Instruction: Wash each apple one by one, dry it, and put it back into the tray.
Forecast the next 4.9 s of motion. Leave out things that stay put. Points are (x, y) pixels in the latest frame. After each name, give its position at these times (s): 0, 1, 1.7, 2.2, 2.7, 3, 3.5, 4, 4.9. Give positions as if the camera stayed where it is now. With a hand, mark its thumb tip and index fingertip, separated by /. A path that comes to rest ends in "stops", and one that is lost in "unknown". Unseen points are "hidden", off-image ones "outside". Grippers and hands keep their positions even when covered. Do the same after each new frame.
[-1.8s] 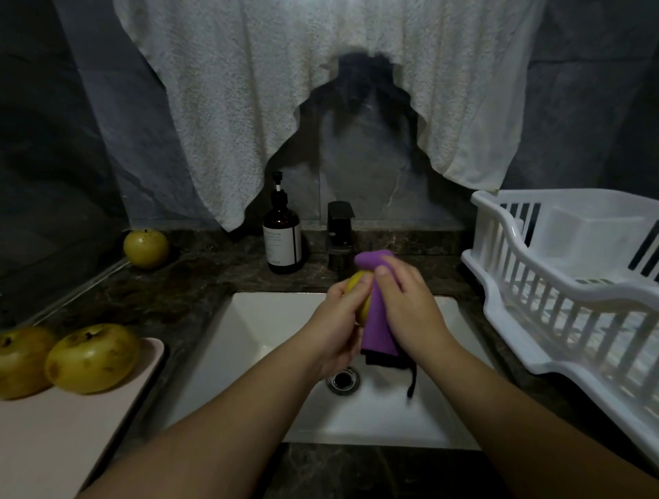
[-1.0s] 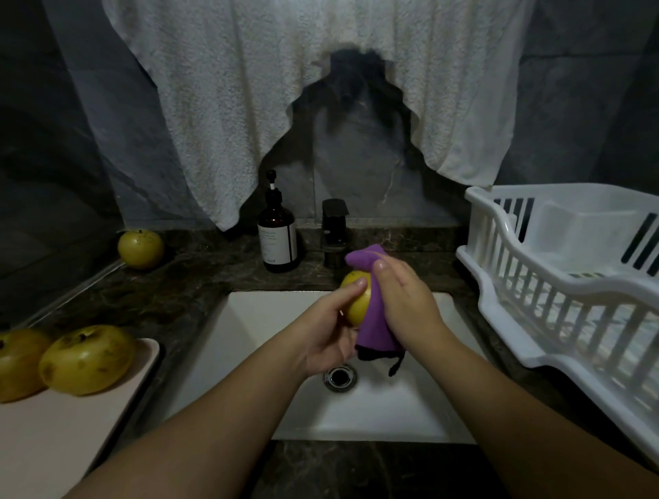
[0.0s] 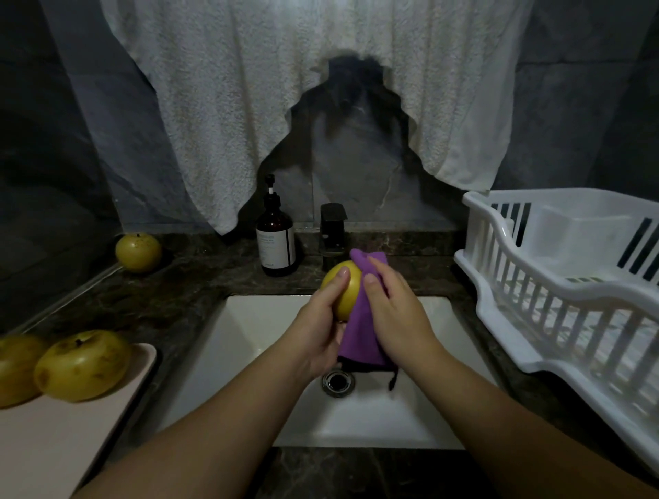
large yellow apple: (345, 290) (353, 294) (374, 281) (472, 213) (473, 265) (447, 258) (353, 275) (108, 343) outside
purple cloth: (364, 314) (371, 317) (407, 300) (513, 165) (520, 258) (522, 274) stops
left hand: (353, 272)/(363, 278) (354, 273)/(361, 272) (380, 261)/(373, 261) (481, 181)/(476, 190) (478, 228)/(474, 253) (441, 214)/(449, 256) (293, 240)/(332, 291) (86, 317)/(149, 332) outside
right hand: (370, 268)/(361, 247) (364, 271)/(355, 253) (406, 248)/(394, 258) (564, 119)/(540, 115) (535, 272)/(524, 278) (485, 228)/(472, 196) (327, 265)/(352, 232) (68, 376)/(148, 252) outside

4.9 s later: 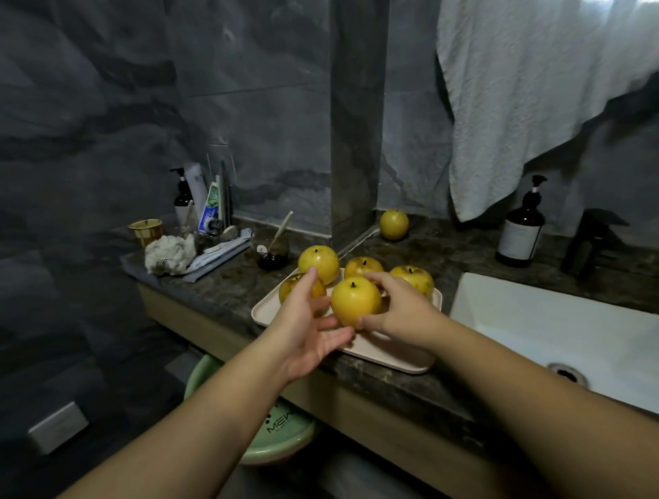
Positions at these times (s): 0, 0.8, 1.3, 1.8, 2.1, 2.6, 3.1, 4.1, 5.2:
small yellow apple: (393, 224) (393, 224) (393, 224) (393, 224) (396, 223) (441, 205) (557, 261) (588, 284) (591, 305)
left hand: (317, 269)/(338, 298) (321, 260)/(335, 286) (379, 179)/(379, 206) (396, 189)/(383, 208) (399, 191)/(390, 213) (448, 178)/(443, 210) (579, 256)/(562, 262) (609, 276)/(588, 284) (582, 269)/(581, 297)
right hand: (355, 321)/(365, 270) (359, 309)/(372, 260) (407, 224)/(422, 196) (396, 230)/(416, 213) (392, 228)/(405, 221) (437, 211)/(453, 179) (567, 248)/(576, 210) (605, 239)/(611, 226) (601, 285)/(595, 296)

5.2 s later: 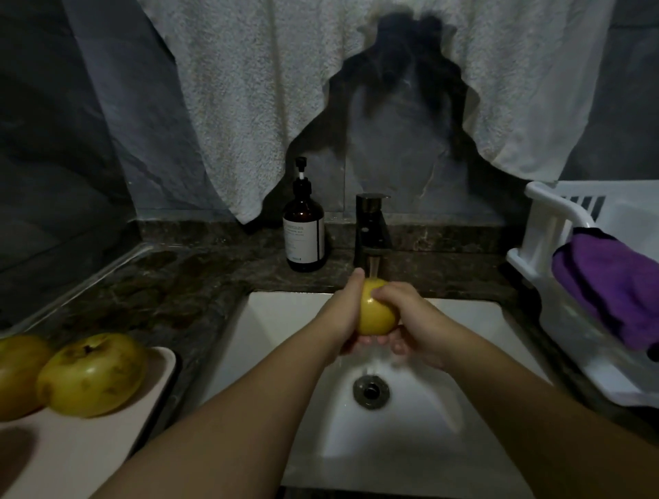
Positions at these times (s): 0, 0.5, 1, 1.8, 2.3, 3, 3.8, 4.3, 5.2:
left hand: (359, 267)/(368, 296) (370, 268)/(369, 280) (375, 265)/(375, 282) (366, 259)/(373, 284) (366, 261)/(370, 279) (372, 269)/(370, 282) (369, 269)/(375, 289) (370, 267)/(370, 285) (349, 271)/(357, 283)
right hand: (376, 284)/(379, 293) (382, 273)/(371, 304) (382, 271)/(375, 295) (378, 272)/(376, 282) (380, 272)/(376, 287) (378, 266)/(367, 280) (372, 268)/(362, 277) (377, 267)/(369, 279) (374, 277)/(368, 279)

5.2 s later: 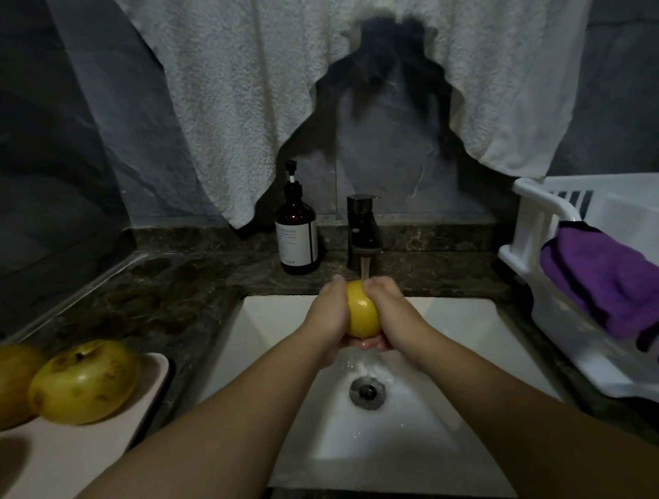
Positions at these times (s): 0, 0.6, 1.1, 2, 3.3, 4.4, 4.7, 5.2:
left hand: (342, 273)/(351, 284) (365, 273)/(361, 288) (349, 272)/(353, 288) (345, 276)/(355, 285) (358, 282)/(370, 305) (364, 290)/(375, 308) (361, 279)/(374, 303) (364, 288)/(372, 307)
right hand: (367, 278)/(362, 280) (365, 279)/(364, 282) (369, 276)/(366, 286) (372, 276)/(366, 297) (351, 322)/(359, 289) (352, 334)/(365, 293) (348, 331)/(360, 284) (356, 339)/(369, 295)

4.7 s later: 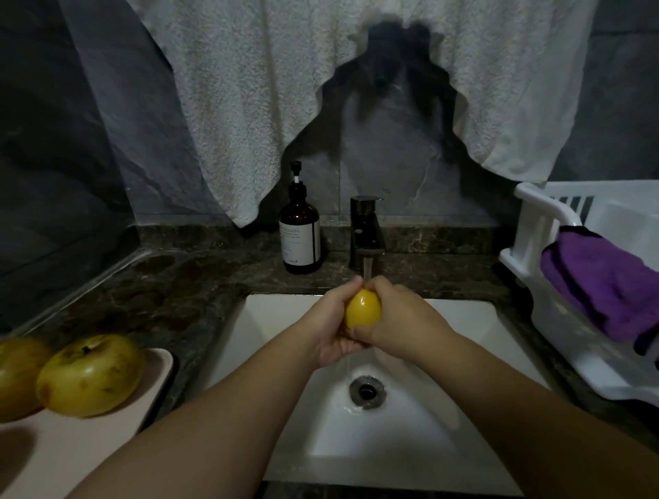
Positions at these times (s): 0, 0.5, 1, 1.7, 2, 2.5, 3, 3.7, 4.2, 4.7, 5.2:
left hand: (363, 279)/(375, 304) (366, 289)/(373, 307) (357, 278)/(366, 304) (356, 275)/(366, 284) (355, 276)/(362, 281) (351, 277)/(359, 282) (352, 273)/(358, 275) (361, 272)/(362, 287) (363, 274)/(362, 297) (355, 274)/(353, 290) (364, 283)/(356, 286)
right hand: (349, 330)/(362, 284) (357, 339)/(370, 295) (350, 326)/(372, 287) (363, 276)/(369, 290) (363, 277)/(363, 291) (359, 286)/(355, 298) (364, 277)/(363, 301) (361, 277)/(361, 281) (368, 279)/(371, 287) (367, 276)/(364, 294) (370, 277)/(370, 284)

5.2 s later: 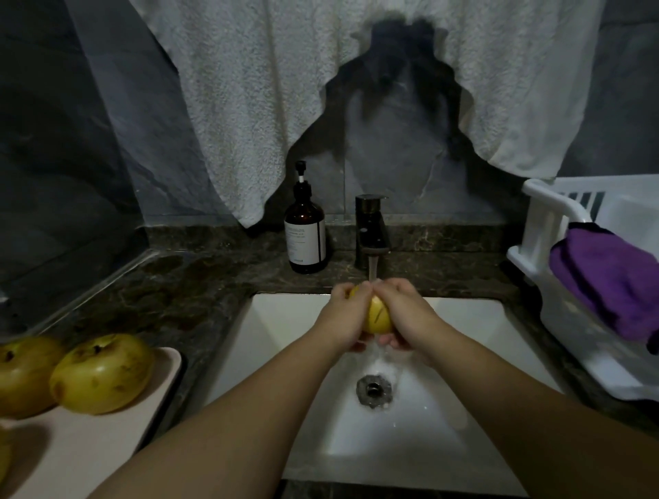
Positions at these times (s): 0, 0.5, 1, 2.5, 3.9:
small yellow apple: (373, 309) (367, 295) (371, 297) (389, 336) (325, 302)
left hand: (370, 282)/(362, 285) (388, 313)/(358, 267) (394, 317)/(363, 267) (348, 344)/(344, 290) (345, 321)/(321, 274)
right hand: (376, 276)/(375, 283) (388, 261)/(383, 260) (364, 221)/(362, 196) (379, 354)/(387, 302) (399, 372)/(378, 326)

